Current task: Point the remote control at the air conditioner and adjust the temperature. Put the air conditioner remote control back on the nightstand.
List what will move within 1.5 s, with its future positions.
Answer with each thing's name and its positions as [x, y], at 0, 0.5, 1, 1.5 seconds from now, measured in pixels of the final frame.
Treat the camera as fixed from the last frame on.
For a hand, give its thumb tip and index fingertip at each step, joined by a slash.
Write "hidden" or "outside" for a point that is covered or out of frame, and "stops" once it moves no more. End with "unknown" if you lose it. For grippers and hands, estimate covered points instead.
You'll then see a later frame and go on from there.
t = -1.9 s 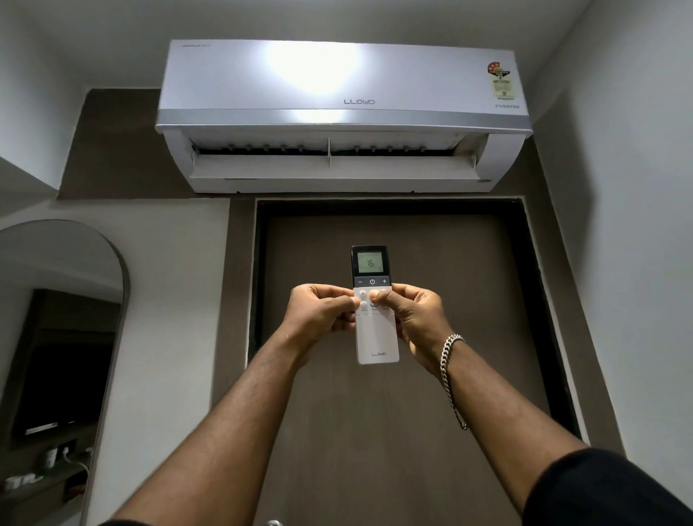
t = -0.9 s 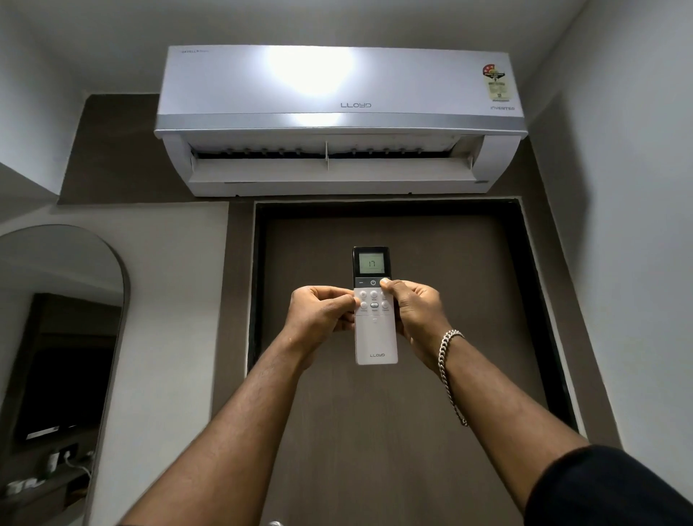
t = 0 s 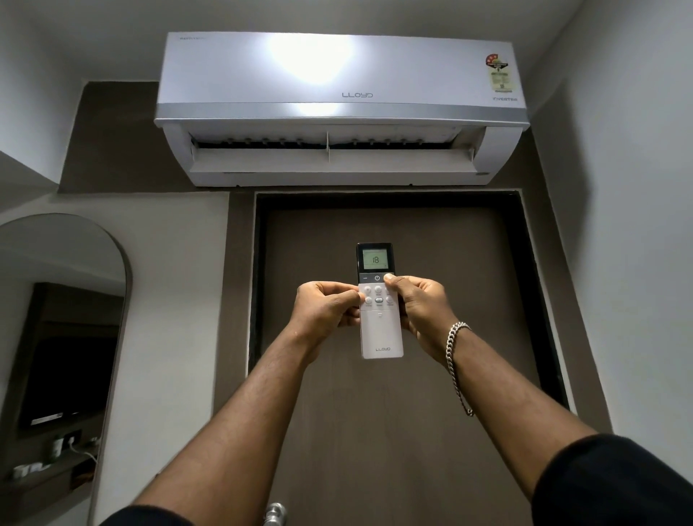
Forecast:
white and black air conditioner remote: [379, 300] [400, 340] outside outside
left hand: [362, 295]/[361, 299] [384, 339]/[384, 340] outside outside
right hand: [386, 278]/[382, 289] [398, 333]/[402, 328] outside outside

